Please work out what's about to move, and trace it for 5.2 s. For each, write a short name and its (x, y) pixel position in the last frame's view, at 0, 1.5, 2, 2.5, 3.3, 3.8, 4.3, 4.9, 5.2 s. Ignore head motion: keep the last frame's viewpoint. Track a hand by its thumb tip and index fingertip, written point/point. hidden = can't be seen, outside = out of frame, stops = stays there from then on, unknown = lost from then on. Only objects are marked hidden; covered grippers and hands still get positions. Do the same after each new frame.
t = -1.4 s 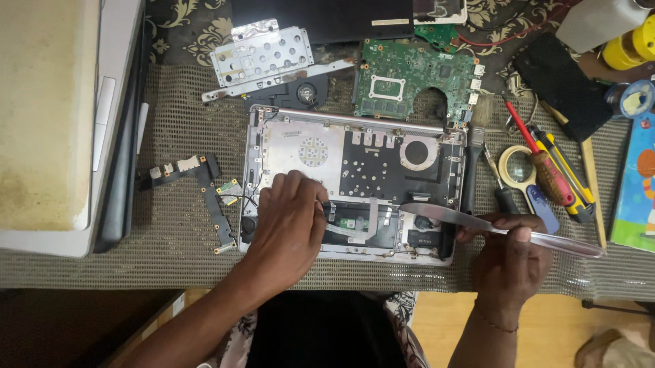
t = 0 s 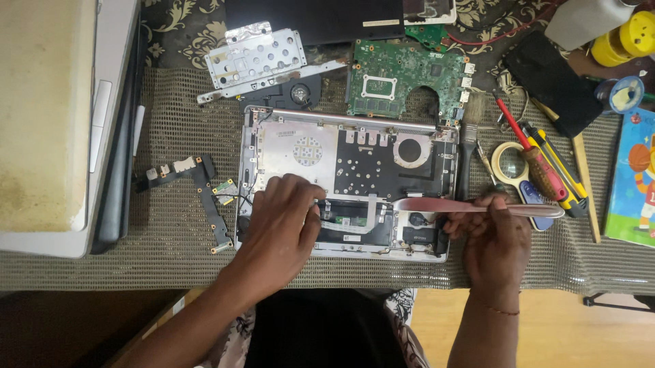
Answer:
silver table knife: (479, 208) (482, 209) (483, 209) (482, 212) (481, 212) (488, 232) (490, 233) (491, 249) (486, 242)
left hand: (312, 220)/(326, 205) (322, 249)/(316, 241) (323, 226)/(328, 203) (354, 217)/(360, 195) (346, 212)/(362, 202) (339, 212)/(359, 199) (341, 213)/(357, 202) (345, 219)/(358, 213) (354, 218)/(359, 214)
right hand: (503, 206)/(483, 209) (499, 207)/(479, 211) (500, 207)/(481, 213) (502, 209)/(480, 218) (503, 210)/(480, 216) (512, 231)/(495, 239) (508, 225)/(483, 238) (513, 244)/(494, 255) (502, 240)/(484, 247)

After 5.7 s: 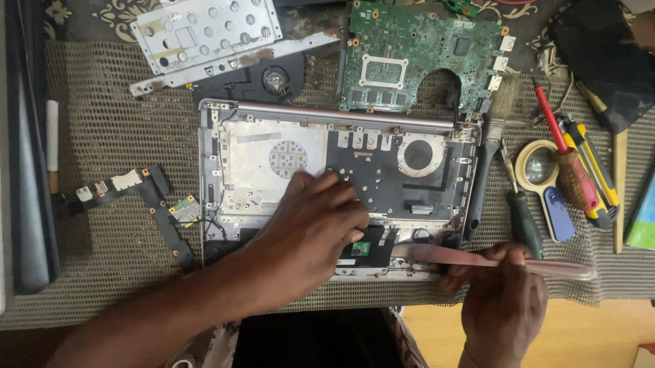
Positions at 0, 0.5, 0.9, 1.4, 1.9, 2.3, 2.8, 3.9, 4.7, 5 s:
silver table knife: (493, 262) (492, 264) (494, 266) (603, 280) (520, 221) (503, 212) (547, 205) (543, 188) (508, 175) (508, 175)
red screwdriver: (565, 152) (565, 152) (565, 152) (565, 152) (565, 152) (565, 152) (565, 152) (565, 152) outside (543, 288)
dark green screwdriver: (517, 199) (517, 199) (517, 199) (517, 199) (517, 199) (533, 216) (647, 185) (566, 200) (525, 186) (525, 186)
left hand: (344, 242)/(355, 246) (339, 257)/(359, 241) (348, 238)/(363, 239) (335, 249)/(366, 230) (300, 284)/(307, 269) (291, 343)/(289, 336) (305, 298)/(300, 285) (311, 295)/(310, 278) (307, 296)/(307, 284) (300, 305)/(298, 289)
right hand: (518, 262)/(487, 269) (518, 269)/(493, 272) (520, 270)/(494, 271) (609, 303)/(604, 277) (511, 253)/(504, 230) (537, 249)/(558, 229) outside/(625, 222) (548, 226)/(571, 199) outside (537, 292)/(612, 268)

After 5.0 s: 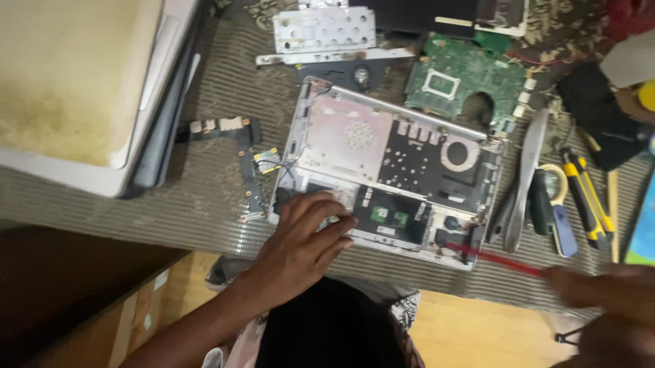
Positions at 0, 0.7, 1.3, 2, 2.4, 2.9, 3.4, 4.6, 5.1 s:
red screwdriver: (553, 275) (399, 245) (377, 264) (365, 265) (375, 265) (344, 264) hidden hidden hidden
left hand: (353, 247)/(356, 229) (352, 252)/(350, 230) (350, 252)/(349, 231) (349, 251)/(349, 230) (349, 251)/(349, 231) (353, 255)/(358, 230) (359, 257)/(363, 250) (371, 251)/(378, 228) (365, 257)/(381, 236)
right hand: (549, 272)/(608, 267) (442, 272)/(487, 247) (407, 293)/(407, 272) (434, 313)/(385, 264) (408, 296)/(431, 256) (372, 309)/(372, 259) (377, 278)/(358, 254) (373, 283)/(367, 252) (379, 284)/(361, 245)

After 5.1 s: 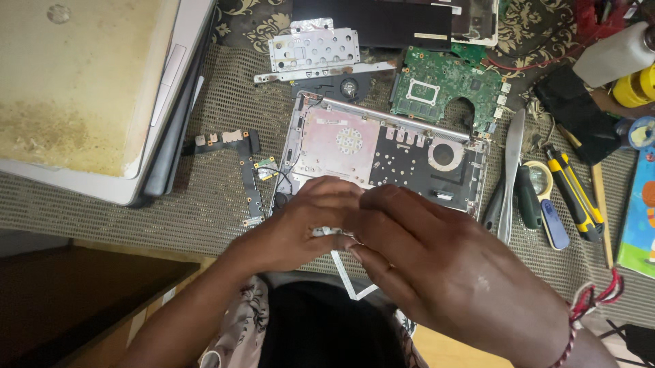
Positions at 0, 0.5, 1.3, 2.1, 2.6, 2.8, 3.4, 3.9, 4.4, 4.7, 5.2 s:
red screwdriver: hidden hidden (392, 233) (452, 220) (475, 223) (482, 243) (435, 249) (432, 244) (431, 246) (434, 242) (419, 248)
left hand: (356, 250)/(370, 230) (364, 248)/(359, 232) (350, 242)/(350, 239) (214, 205)/(214, 197) (199, 203)/(217, 185) (228, 203)/(236, 191) (366, 259)/(373, 242) (366, 255)/(374, 240) (366, 255)/(375, 241) (367, 256)/(379, 239) (369, 257)/(383, 233)
right hand: (357, 258)/(340, 225) (359, 261)/(350, 236) (392, 251)/(383, 231) (485, 225)/(478, 220) (513, 231)/(506, 224) (512, 256)/(515, 242) (449, 263)/(472, 251) (443, 259)/(464, 243) (447, 266)/(455, 245) (450, 257)/(461, 236) (434, 281)/(421, 252)

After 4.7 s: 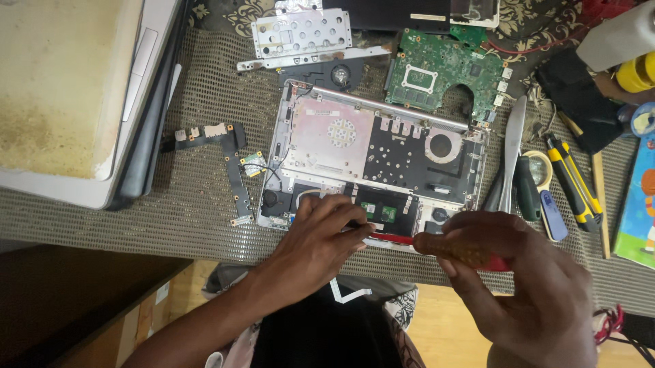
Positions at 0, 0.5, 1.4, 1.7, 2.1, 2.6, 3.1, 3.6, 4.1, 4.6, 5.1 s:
red screwdriver: (432, 244) (416, 252) (412, 261) (411, 265) (413, 259) (403, 254) (392, 249) (395, 252) (403, 254) (491, 281) (524, 273)
left hand: (361, 254)/(374, 237) (363, 256)/(378, 231) (375, 255)/(384, 254) (389, 264)/(382, 251) (379, 259)/(393, 246) (383, 257)/(391, 247) (388, 258)/(376, 248) (365, 253)/(370, 249) (362, 247)/(365, 249) (350, 251)/(379, 247) (358, 234)/(360, 241)
right hand: (449, 261)/(461, 239) (433, 287)/(418, 257) (397, 289)/(389, 247) (399, 282)/(393, 248) (400, 277)/(398, 244) (397, 279)/(401, 249) (401, 283)/(395, 251) (409, 286)/(398, 254) (418, 291)/(410, 261) (520, 303)/(514, 282) (532, 322)/(551, 272)

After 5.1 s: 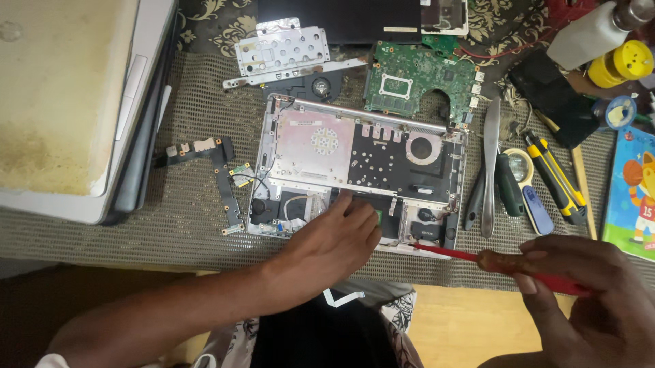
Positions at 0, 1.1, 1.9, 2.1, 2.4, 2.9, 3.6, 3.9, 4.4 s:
red screwdriver: (493, 262) (499, 270) (477, 269) (464, 270) (460, 269) (460, 273) (435, 311) stops
left hand: (345, 237)/(347, 244) (199, 207)/(206, 194) (266, 217)/(266, 202) (340, 262)/(350, 244) (364, 266)/(390, 246) (367, 261)/(390, 245) (368, 265)/(391, 246) (376, 273)/(412, 261) (375, 267)/(406, 260)
right hand: (502, 307)/(519, 259) (536, 284)/(542, 281) (492, 280)/(502, 277) (477, 279)/(483, 280) (473, 278)/(479, 284) (476, 293)/(477, 288) (453, 331)/(429, 334) (445, 344)/(436, 308) (426, 324)/(434, 310)

